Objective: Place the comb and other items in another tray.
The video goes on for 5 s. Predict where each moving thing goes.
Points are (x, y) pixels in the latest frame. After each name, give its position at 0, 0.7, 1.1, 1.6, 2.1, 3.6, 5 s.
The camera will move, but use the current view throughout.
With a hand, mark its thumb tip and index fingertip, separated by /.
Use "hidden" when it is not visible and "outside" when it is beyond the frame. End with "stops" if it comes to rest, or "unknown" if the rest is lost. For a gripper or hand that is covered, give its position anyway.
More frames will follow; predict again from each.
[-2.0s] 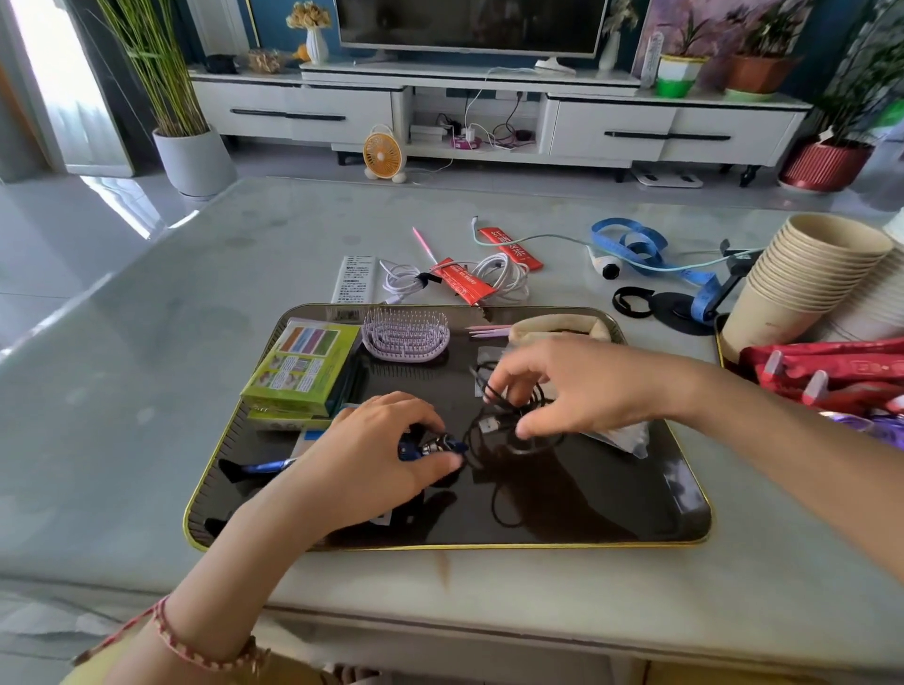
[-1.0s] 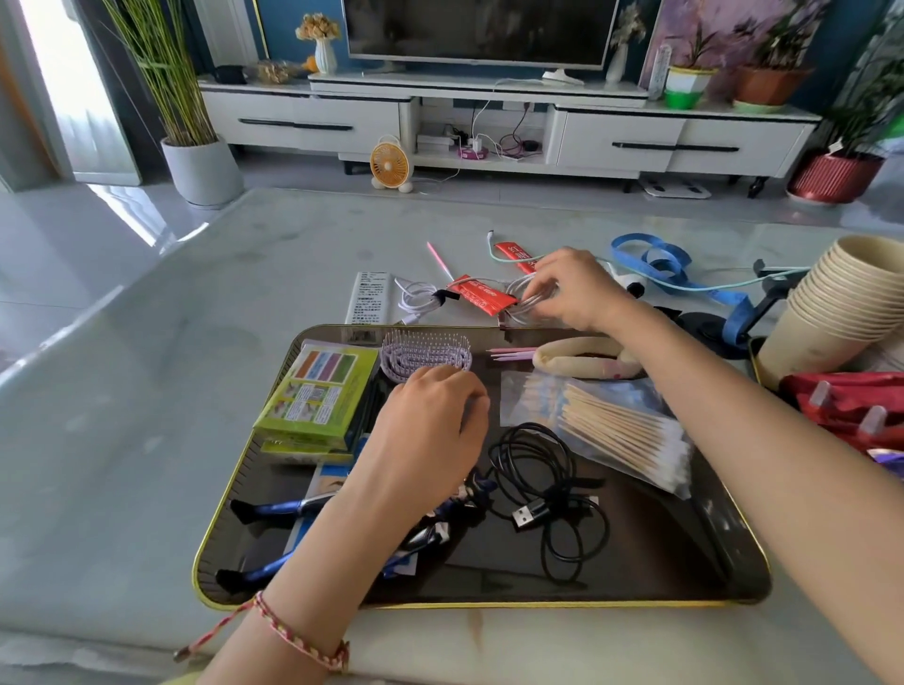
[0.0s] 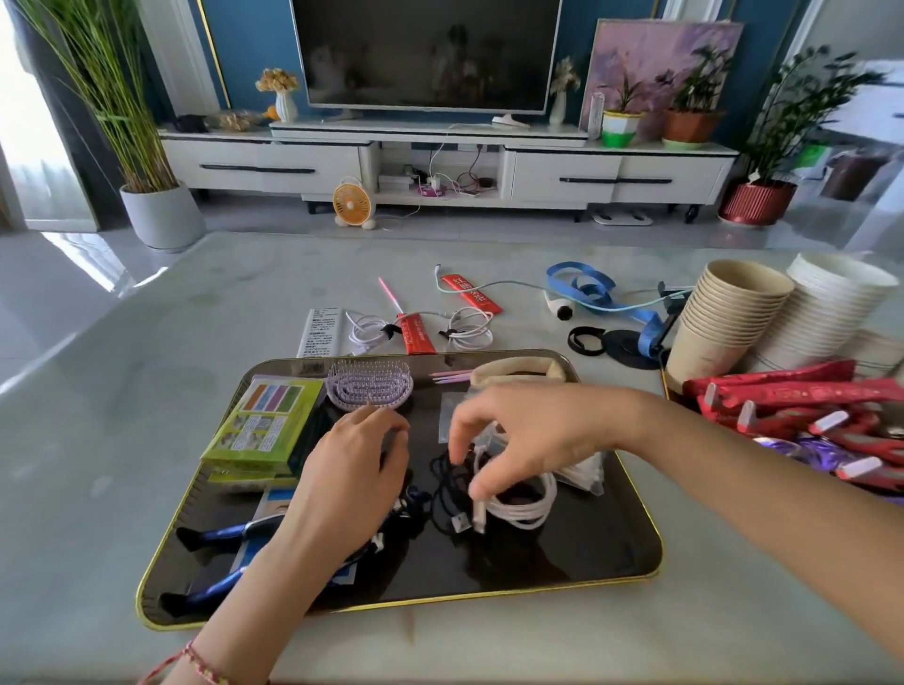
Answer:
white coiled cable with silver plug: (514, 490) (577, 510) stops
white coiled USB cable with black strap: (468, 329) (468, 329) (462, 325) (476, 304) (505, 491) (483, 514) (483, 514)
pale lavender coiled cable: (369, 331) (369, 331) (369, 331) (369, 331) (369, 331) (363, 331) (522, 358)
left hand: (401, 424)/(412, 419) (413, 425)/(421, 424) (430, 410)/(438, 406) (423, 404)/(431, 398) (426, 425)/(432, 412) (383, 398)/(397, 394) (465, 462)/(476, 459)
right hand: (461, 486)/(444, 454) (497, 497)/(470, 457) (464, 335)/(471, 354) (473, 296)/(472, 294) (526, 508)/(524, 512) (385, 332)/(377, 329) (501, 380)/(521, 378)

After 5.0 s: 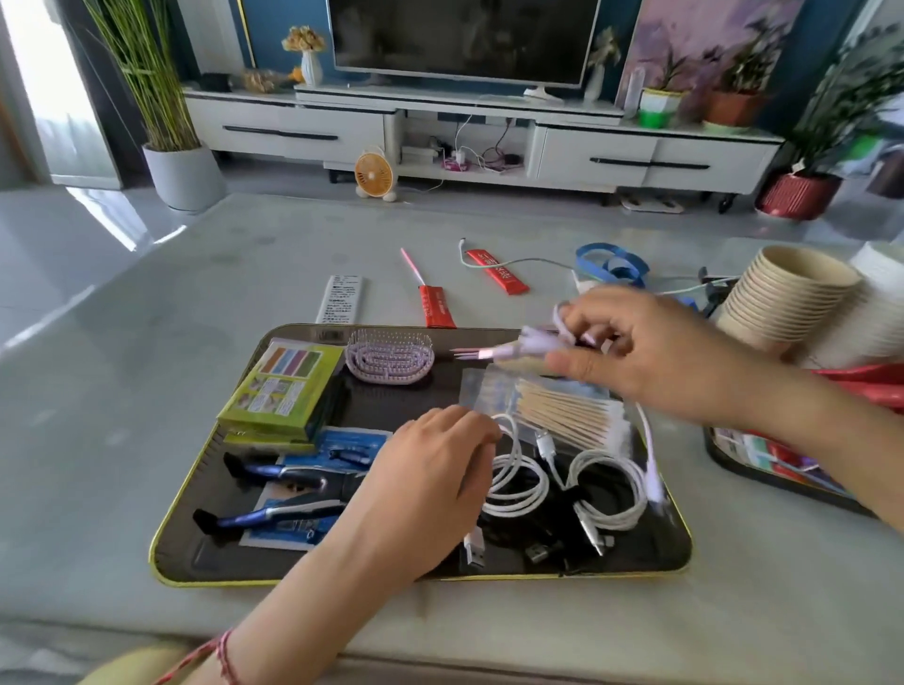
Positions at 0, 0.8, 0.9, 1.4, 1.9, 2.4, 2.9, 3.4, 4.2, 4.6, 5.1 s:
pale lavender coiled cable: (568, 336) (527, 437) (521, 438) (521, 445) stops
red sachet: (436, 306) (436, 306) (436, 306) (436, 306) (438, 305) (439, 280) (452, 377) (427, 426) stops
red sachet: (497, 271) (497, 271) (497, 271) (497, 271) (497, 271) (497, 271) (497, 271) (497, 271) (479, 277) (495, 279) (419, 403)
left hand: (494, 442)/(504, 440) (509, 475)/(517, 455) (501, 463)/(501, 440) (548, 486)/(517, 429) (546, 472)/(537, 425) (430, 455)/(435, 453) (400, 410)/(412, 403) (405, 369)/(416, 351) (385, 323)/(397, 307) (355, 318)/(366, 301) (329, 337)/(346, 319)
right hand: (542, 358)/(561, 358) (495, 425)/(501, 409) (517, 415)/(503, 398) (538, 416)/(531, 425) (433, 319)/(431, 304) (455, 290)/(446, 290) (458, 350)/(442, 365) (503, 315)/(499, 297) (512, 285)/(511, 285) (539, 228)/(542, 250) (462, 352)/(470, 372)

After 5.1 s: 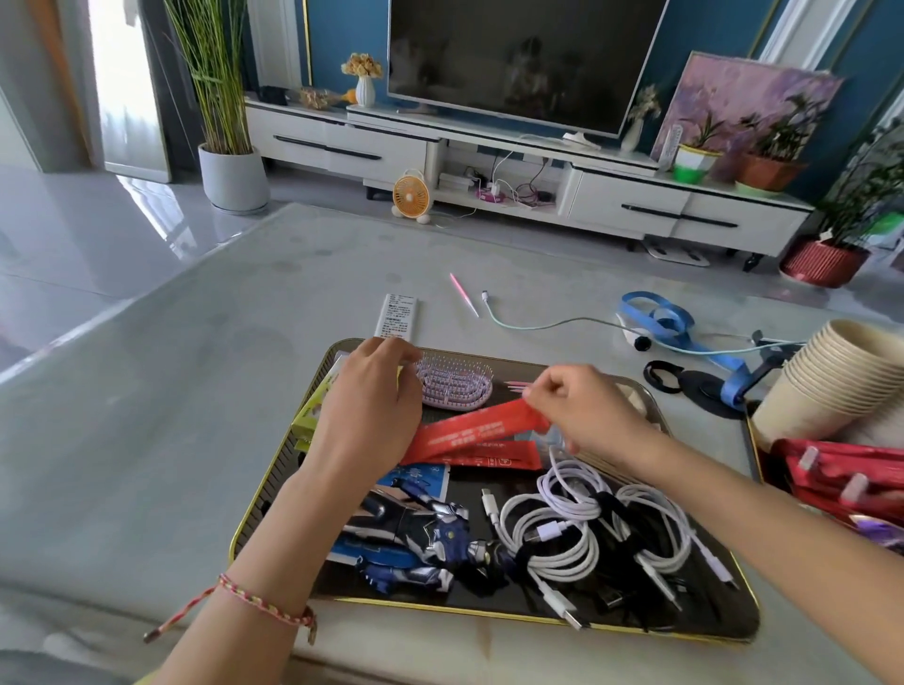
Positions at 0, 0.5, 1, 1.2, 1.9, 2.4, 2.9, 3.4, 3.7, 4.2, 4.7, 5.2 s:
red sachet: (475, 429) (464, 473) stops
thin pink stick: (463, 295) (463, 295) (457, 287) (452, 289) (488, 327) (527, 371) (521, 379) stops
flat white packet with barcode: (395, 318) (395, 318) (395, 318) (395, 318) (395, 318) (395, 318) (395, 318) (390, 324) (386, 305) (476, 311) (517, 416) (497, 423)
left hand: (405, 357)/(418, 340) (419, 348)/(429, 335) (395, 313)/(407, 303) (400, 314)/(411, 304) (392, 330)/(403, 324) (395, 335)/(405, 332) (365, 321)/(378, 332) (352, 318)/(366, 323) (360, 333)/(366, 337) (375, 341)/(377, 335) (390, 335)/(399, 322) (420, 349)/(426, 341)
right hand: (523, 385)/(529, 405) (473, 403)/(469, 407) (457, 308)/(460, 321) (484, 301)/(475, 301) (529, 348)/(518, 344) (567, 361)/(556, 361) (430, 304)/(446, 318) (377, 342)/(399, 340) (371, 316)/(379, 325) (465, 305)/(465, 296) (500, 405)/(487, 400) (559, 346)/(542, 350)

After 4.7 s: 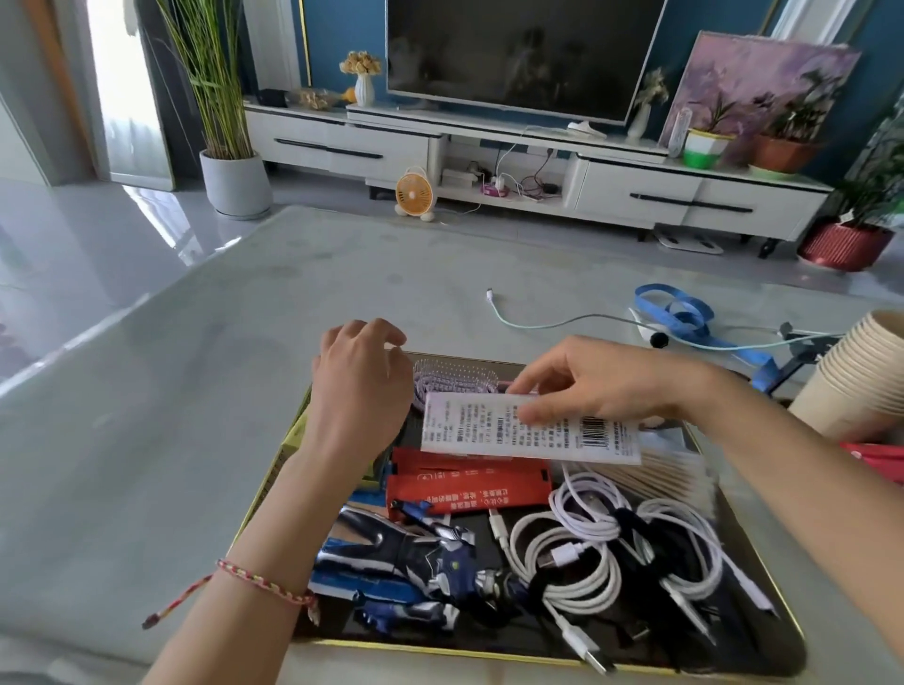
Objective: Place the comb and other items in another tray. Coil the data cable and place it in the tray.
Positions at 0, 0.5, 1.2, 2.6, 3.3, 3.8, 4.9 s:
flat white packet with barcode: (530, 428) (507, 437) stops
mint green data cable: (657, 332) (657, 332) (604, 321) (769, 361) (790, 432) hidden (696, 390)
left hand: (390, 344)/(399, 328) (422, 357)/(429, 348) (456, 360)/(462, 356) (440, 301)/(431, 303) (489, 340)/(519, 315) (469, 299)/(499, 316) (479, 355)/(506, 354)
right hand: (511, 417)/(496, 410) (573, 348)/(554, 353) (586, 335)/(585, 347) (741, 310)/(766, 326) (556, 317)/(528, 287) (555, 337)/(571, 289) (494, 343)/(471, 337)

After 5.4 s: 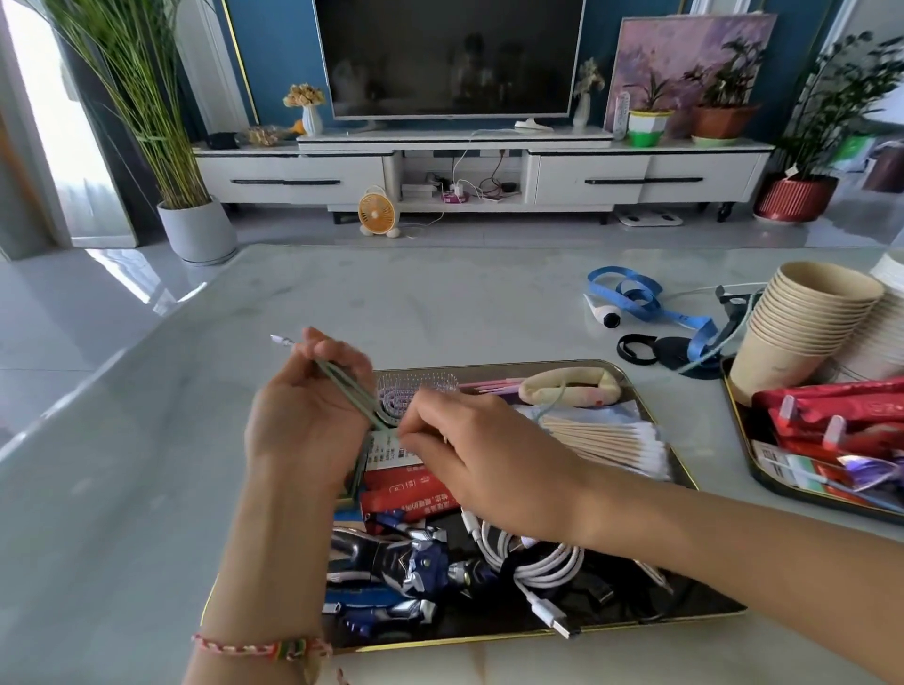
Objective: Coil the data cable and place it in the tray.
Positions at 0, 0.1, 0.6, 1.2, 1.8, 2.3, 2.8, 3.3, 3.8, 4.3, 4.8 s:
mint green data cable: (360, 395) (339, 413) (441, 416) (382, 385) (451, 405) (453, 415) (366, 372) (466, 425) (386, 396) (466, 416) (474, 440)
left hand: (316, 336)/(308, 336) (291, 348)/(269, 338) (448, 366)/(465, 370) (364, 351)/(385, 362) (410, 341)/(433, 346) (421, 361)/(477, 362) (336, 337)/(342, 349) (462, 380)/(490, 409) (340, 341)/(351, 368) (436, 356)/(443, 390) (424, 375)/(468, 407)
right hand: (399, 433)/(400, 437) (412, 453)/(412, 462) (487, 329)/(520, 347) (435, 417)/(397, 378) (531, 336)/(525, 339) (441, 361)/(458, 381) (452, 410)/(449, 416) (465, 334)/(499, 349) (411, 398)/(407, 372) (442, 376)/(448, 373) (452, 408)/(445, 395)

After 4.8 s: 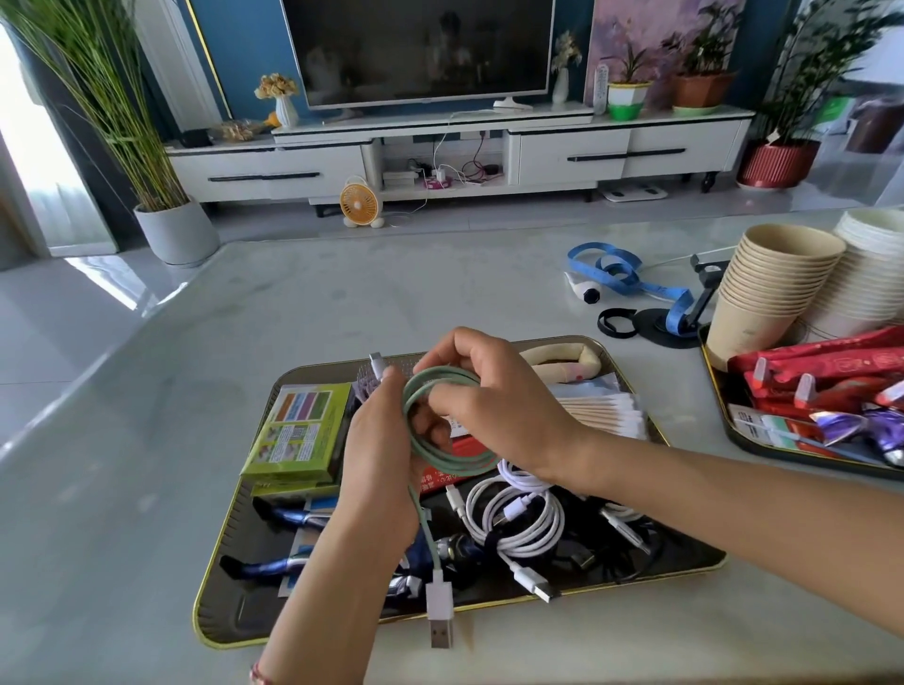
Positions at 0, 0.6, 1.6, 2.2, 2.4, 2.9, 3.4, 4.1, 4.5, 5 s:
mint green data cable: (449, 419) (435, 425) (451, 434) (460, 433) (463, 437) (482, 396) (465, 435) (476, 398) (503, 408) (482, 416)
left hand: (398, 360)/(442, 388) (390, 375)/(427, 377) (404, 350)/(454, 392) (438, 378)/(470, 405) (446, 359)/(464, 420) (465, 368)/(495, 411) (440, 380)/(450, 430) (434, 352)/(474, 383) (481, 353)/(497, 392) (455, 362)/(468, 405)
right hand: (424, 390)/(417, 377) (411, 335)/(437, 383) (405, 335)/(421, 376) (433, 335)/(440, 383) (437, 329)/(452, 380) (502, 313)/(489, 347) (449, 326)/(435, 336) (457, 321)/(477, 360) (589, 317)/(593, 321) (612, 327)/(613, 318)

